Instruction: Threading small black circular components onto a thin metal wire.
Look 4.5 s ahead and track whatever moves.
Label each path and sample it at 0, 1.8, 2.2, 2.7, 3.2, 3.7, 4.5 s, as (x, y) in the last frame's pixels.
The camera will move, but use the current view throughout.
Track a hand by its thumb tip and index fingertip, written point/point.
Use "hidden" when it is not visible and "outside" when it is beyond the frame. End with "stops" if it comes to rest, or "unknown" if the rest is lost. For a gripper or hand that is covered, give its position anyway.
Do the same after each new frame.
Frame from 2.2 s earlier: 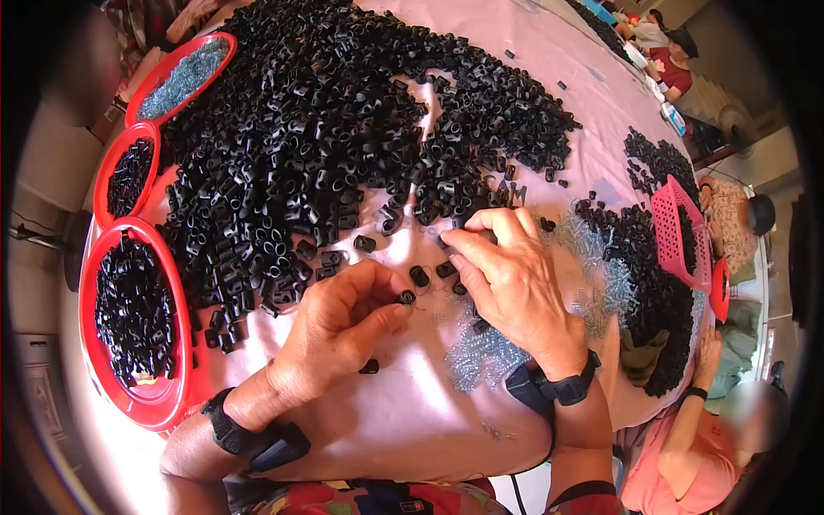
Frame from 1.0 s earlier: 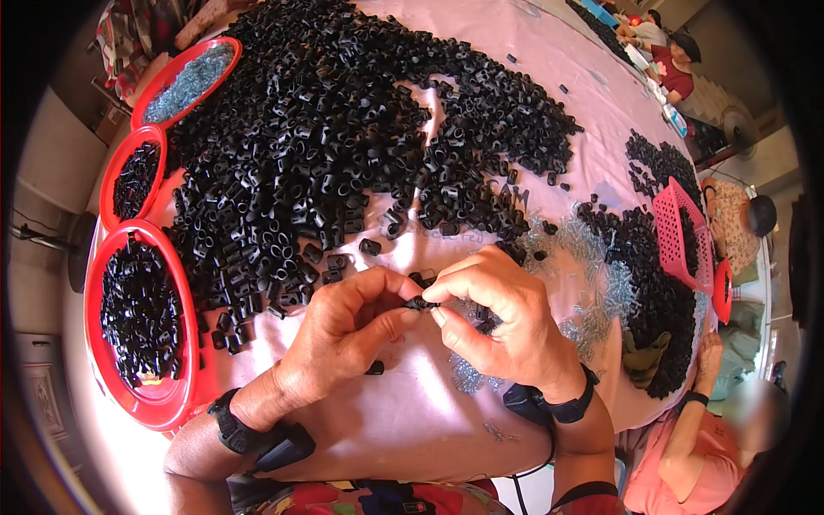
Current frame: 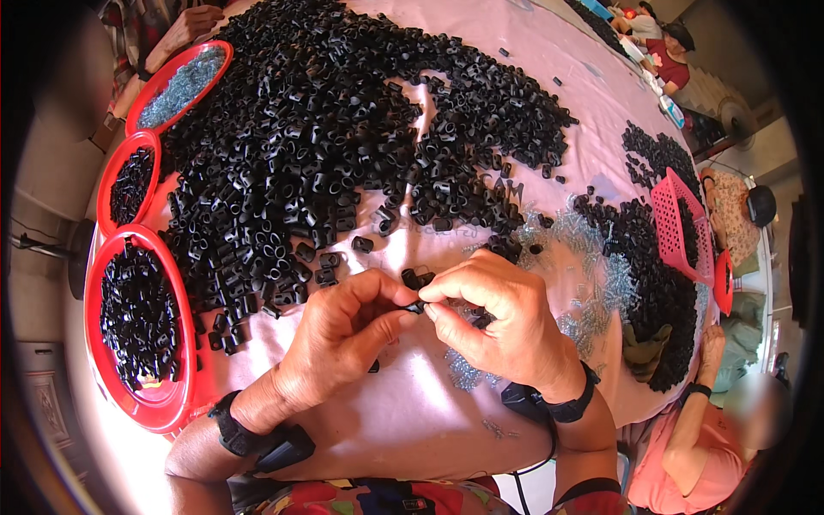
black plastic barrel: (412, 308) hidden (423, 308) (423, 312) (423, 305) (421, 301) (144, 285)
left hand: (408, 318)/(407, 304) (404, 304)/(420, 305) (403, 306)/(424, 316) (408, 309)/(431, 330) (404, 305)/(426, 324) (400, 302)/(425, 314) (135, 300)/(168, 288)
right hand: (436, 305)/(432, 295) (412, 328)/(406, 275) (421, 324)/(419, 274) (420, 324)/(421, 282) (420, 318)/(418, 273) (417, 317)/(417, 267) (375, 400)/(360, 375)

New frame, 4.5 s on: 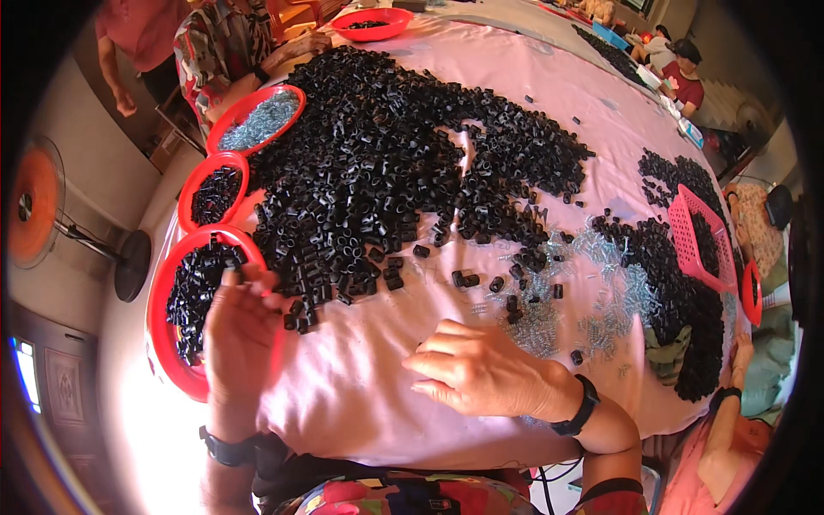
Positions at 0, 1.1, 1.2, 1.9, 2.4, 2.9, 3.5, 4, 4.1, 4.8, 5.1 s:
black plastic barrel: hidden hidden hidden hidden (415, 290) (415, 290) (423, 312) (435, 302) (438, 308) (452, 310) (452, 306)
small metal spring: hidden hidden hidden (476, 313) (469, 321) (466, 322) (466, 308) (459, 305) (455, 309) hidden hidden
left hand: (222, 277)/(254, 273) (403, 307)/(418, 271) (398, 302)/(413, 268) (455, 329)/(467, 308) (460, 333)/(455, 321) (458, 326)/(451, 325) (415, 325)/(426, 301) (429, 288)/(439, 294) (429, 290)/(444, 296) (435, 301)/(453, 298) (435, 299)/(453, 297)
right hand: (421, 383)/(411, 357) (493, 294)/(492, 286) (493, 302)/(493, 294) (490, 316)/(496, 310) (478, 322)/(482, 313) (472, 333)/(472, 317) (476, 311)/(475, 302) (470, 311)/(468, 298) (466, 315)/(465, 301) (464, 316)/(466, 298) (476, 299)/(470, 267)

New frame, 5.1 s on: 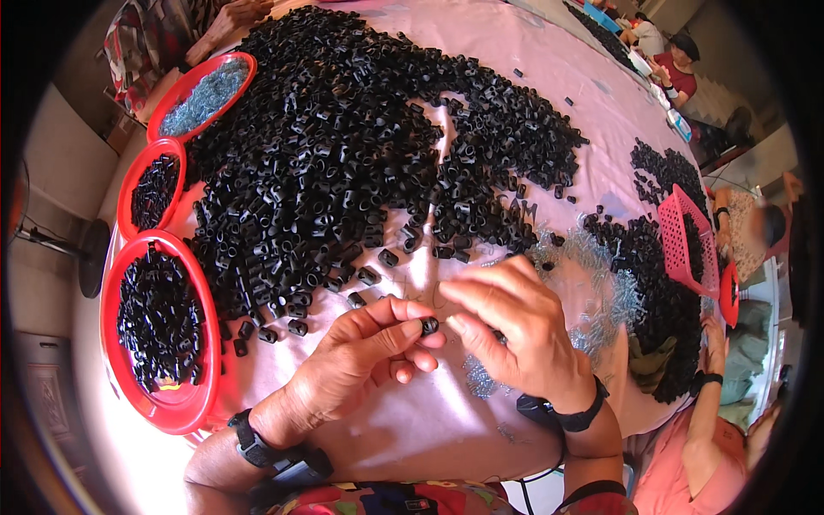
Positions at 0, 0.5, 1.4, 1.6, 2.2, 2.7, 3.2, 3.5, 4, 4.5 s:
black plastic barrel: (429, 326) (398, 311) (400, 319) (398, 317) (417, 311) (406, 316) (406, 321) (404, 326) (405, 335) (408, 343)
small black plastic plunger: hidden hidden hidden hidden (427, 303) (424, 313) (420, 318) (416, 324) (415, 333) hidden
left hand: (409, 321)/(430, 313) (382, 307)/(396, 302) (383, 321)/(396, 311) (381, 317)/(396, 308) (394, 311)/(417, 297) (389, 318)/(408, 301) (395, 327)/(409, 308) (401, 331)/(409, 312) (403, 345)/(409, 328) (407, 351)/(408, 340)
right hand: (457, 320)/(452, 284) (474, 297)/(465, 259) (459, 248)/(446, 239) (458, 249)/(449, 243) (439, 308)/(429, 289) (432, 323)/(411, 293) (430, 324)/(412, 304) (429, 328)/(422, 313) (430, 337)/(428, 327) (431, 344)/(430, 343)

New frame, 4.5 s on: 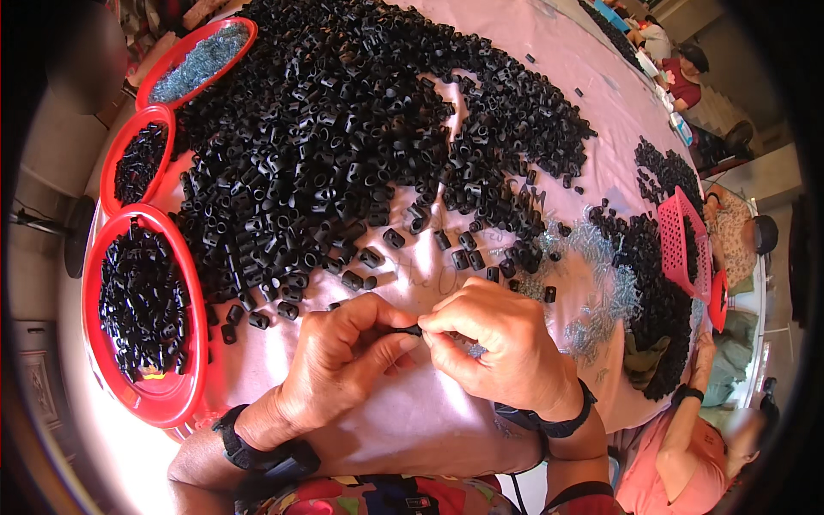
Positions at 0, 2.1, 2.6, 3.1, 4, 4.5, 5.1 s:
black plastic barrel: (409, 331) (422, 321) (420, 316) (418, 318) hidden hidden hidden
left hand: (408, 340)/(409, 328) (405, 325)/(438, 334) (388, 307)/(433, 320) (402, 311)/(433, 330) (215, 266)/(247, 253) (180, 273)/(217, 265) (393, 334)/(408, 271)
right hand: (435, 333)/(436, 332) (422, 333)/(414, 295) (416, 326)/(415, 282) (413, 334)/(411, 280) (415, 329)/(418, 295) (445, 289)/(441, 269) (485, 266)/(483, 259)

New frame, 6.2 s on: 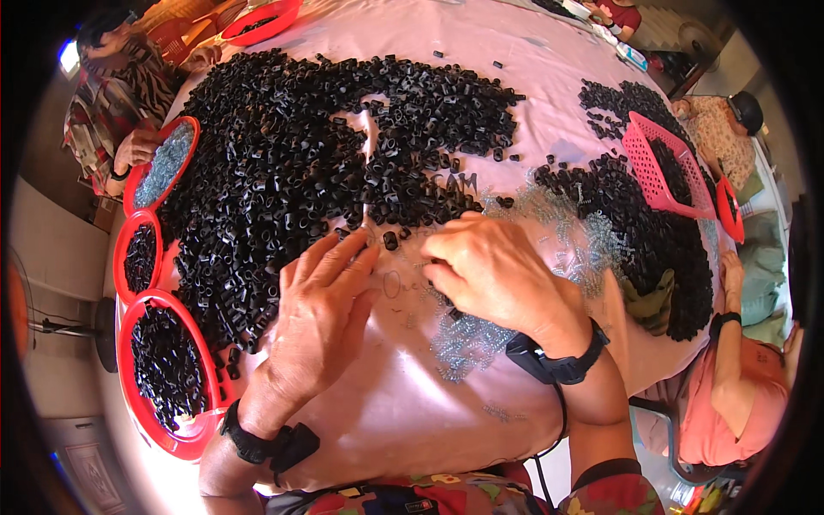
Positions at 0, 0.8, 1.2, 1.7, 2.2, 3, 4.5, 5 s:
black plastic barrel: hidden hidden hidden hidden (389, 280) (354, 292) (360, 291) (375, 302)
left hand: (360, 298)/(369, 250) (373, 263)/(386, 216) (359, 274)/(376, 249) (374, 288)/(382, 251) (398, 285)/(398, 252) (352, 304)/(354, 277) (354, 297)/(360, 284) (367, 307)/(378, 296)
right hand: (437, 262)/(447, 265) (418, 268)/(416, 264) (420, 270)/(415, 262) (425, 263)/(424, 255) (419, 263)/(424, 256) (387, 290)/(377, 281) (423, 263)/(394, 231) (419, 264)/(397, 252)

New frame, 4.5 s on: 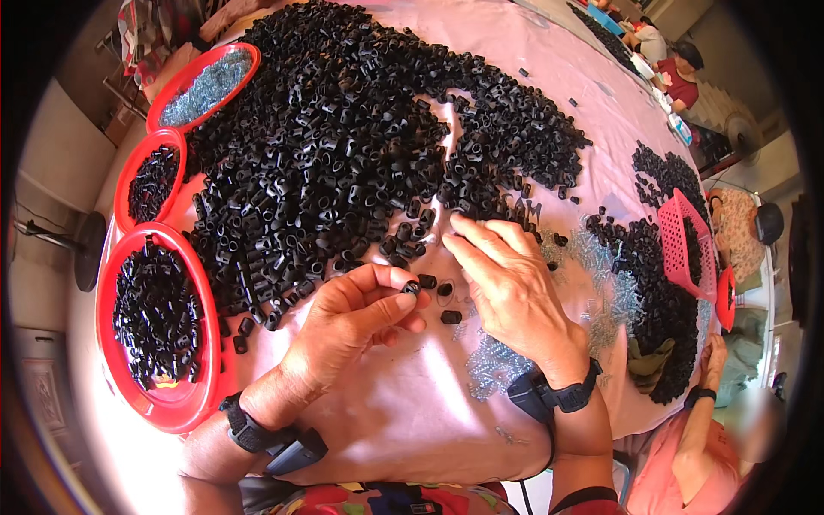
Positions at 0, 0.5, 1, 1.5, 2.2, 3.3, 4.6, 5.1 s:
black plastic barrel: (411, 288) (426, 305) (423, 300) (421, 303) (424, 308) (422, 315) (442, 308) (446, 300)
small black plastic plunger: hidden hidden (457, 273) (434, 302) (434, 308) hidden hidden hidden
left hand: (405, 294)/(410, 281) (419, 309)/(429, 299) (418, 307)/(428, 297) (419, 312)/(426, 296) (421, 318)/(427, 298) (416, 327)/(418, 313) (419, 303)/(447, 302) (420, 309)/(435, 309)
right hand: (475, 276)/(458, 236) (469, 275)/(454, 258) (464, 277)/(460, 264) (446, 305)/(438, 290) (449, 306)/(447, 298) (445, 316)/(440, 310) (438, 322)/(439, 277) (447, 306)/(447, 274)

